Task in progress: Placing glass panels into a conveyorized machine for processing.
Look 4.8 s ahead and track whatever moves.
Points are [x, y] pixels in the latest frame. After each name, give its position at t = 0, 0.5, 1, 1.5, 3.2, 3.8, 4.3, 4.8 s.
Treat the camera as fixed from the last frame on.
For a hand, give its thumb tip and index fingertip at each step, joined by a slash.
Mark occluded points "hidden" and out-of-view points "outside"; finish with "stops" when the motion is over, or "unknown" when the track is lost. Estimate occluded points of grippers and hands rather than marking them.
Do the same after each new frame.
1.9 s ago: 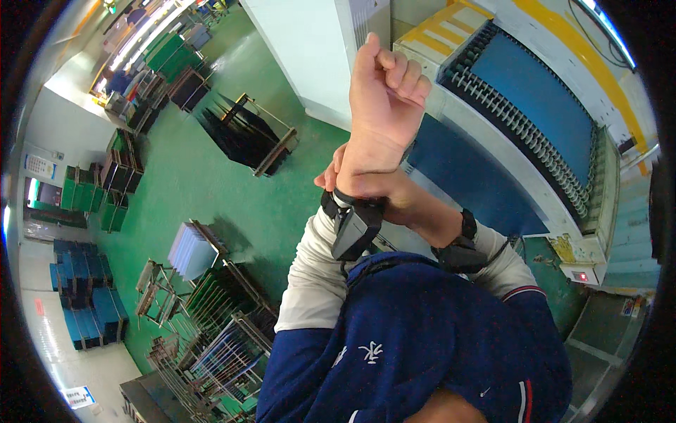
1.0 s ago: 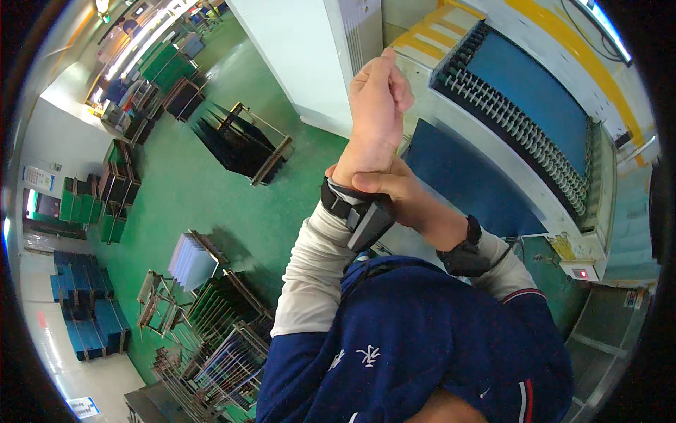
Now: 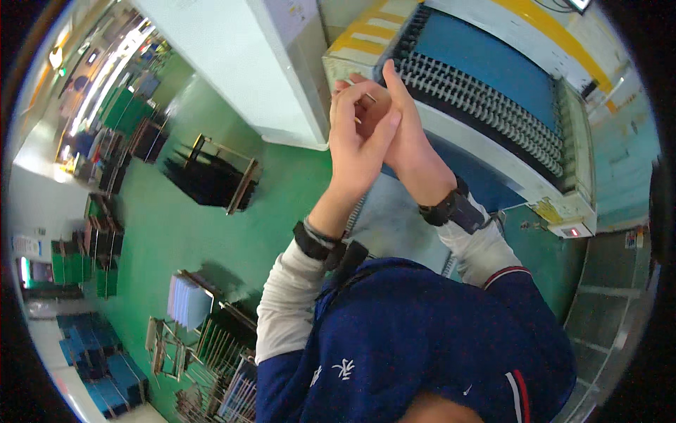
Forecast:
left hand: [388, 113]/[368, 91] [437, 154]/[392, 92] [425, 136]/[430, 120] [402, 114]/[408, 104] [396, 136]/[402, 124] [402, 153]/[400, 132] [486, 202]/[494, 190] [507, 240]/[514, 232]
right hand: [393, 71]/[352, 79] [430, 28]/[389, 28] [419, 18]/[395, 16] [393, 33]/[377, 33] [390, 55]/[365, 63] [394, 70]/[372, 72] [522, 145]/[502, 140] [539, 206]/[525, 199]

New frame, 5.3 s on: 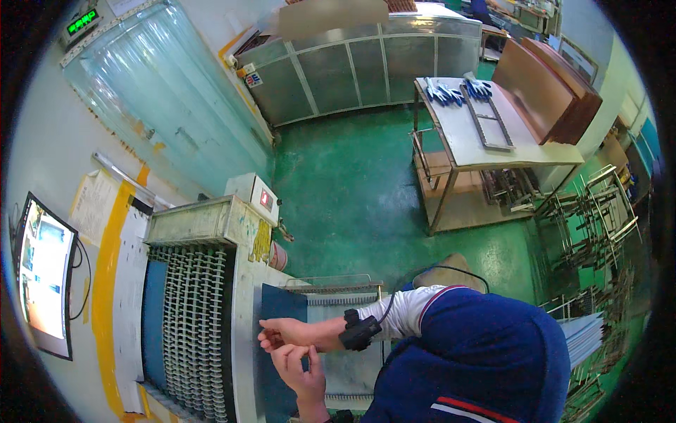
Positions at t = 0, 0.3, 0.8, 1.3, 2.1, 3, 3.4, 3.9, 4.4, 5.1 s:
blue panel: [277, 360] [277, 360] [277, 360] [277, 360] [277, 360] [277, 360] [281, 367] [227, 378] [186, 348] [176, 342]
left hand: [315, 351]/[305, 349] [323, 366]/[311, 354] [315, 390]/[310, 383] [318, 404]/[313, 398] [316, 413]/[308, 411] outside outside [414, 421]/[418, 419] [418, 407]/[417, 410] [429, 404]/[430, 405]
right hand: [261, 323]/[263, 339] [263, 344]/[277, 367] [256, 373]/[262, 389] [256, 392]/[265, 406] [257, 414]/outside [262, 375]/[258, 371] [276, 357]/[272, 353] [215, 329]/[211, 322] [205, 307]/[202, 306] [200, 338]/[209, 344]

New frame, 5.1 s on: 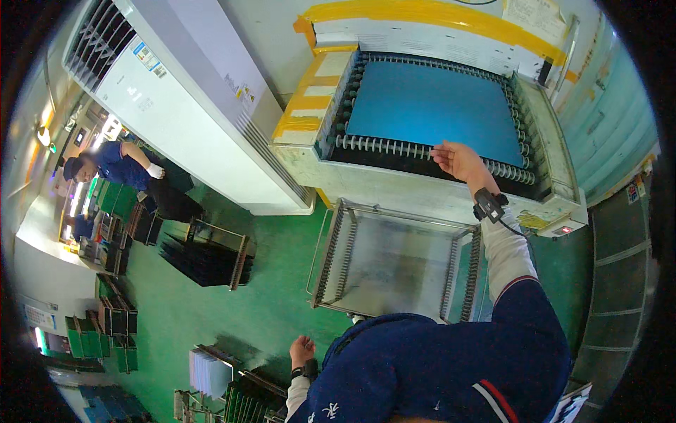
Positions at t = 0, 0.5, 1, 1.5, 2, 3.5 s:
metal slotted panel rack: [395, 262] [395, 262] [395, 262] [395, 262] [395, 262] [375, 270]
left hand: [309, 342]/[308, 342] [309, 343]/[307, 342] [302, 340]/[303, 340] [309, 347]/[306, 344] [305, 322]/[308, 322] [358, 316]/[366, 322]
right hand: [445, 140]/[437, 148] [436, 139]/[439, 125] [437, 138]/[441, 123] [428, 129]/[432, 117] [455, 208]/[448, 212] [374, 209]/[387, 208]

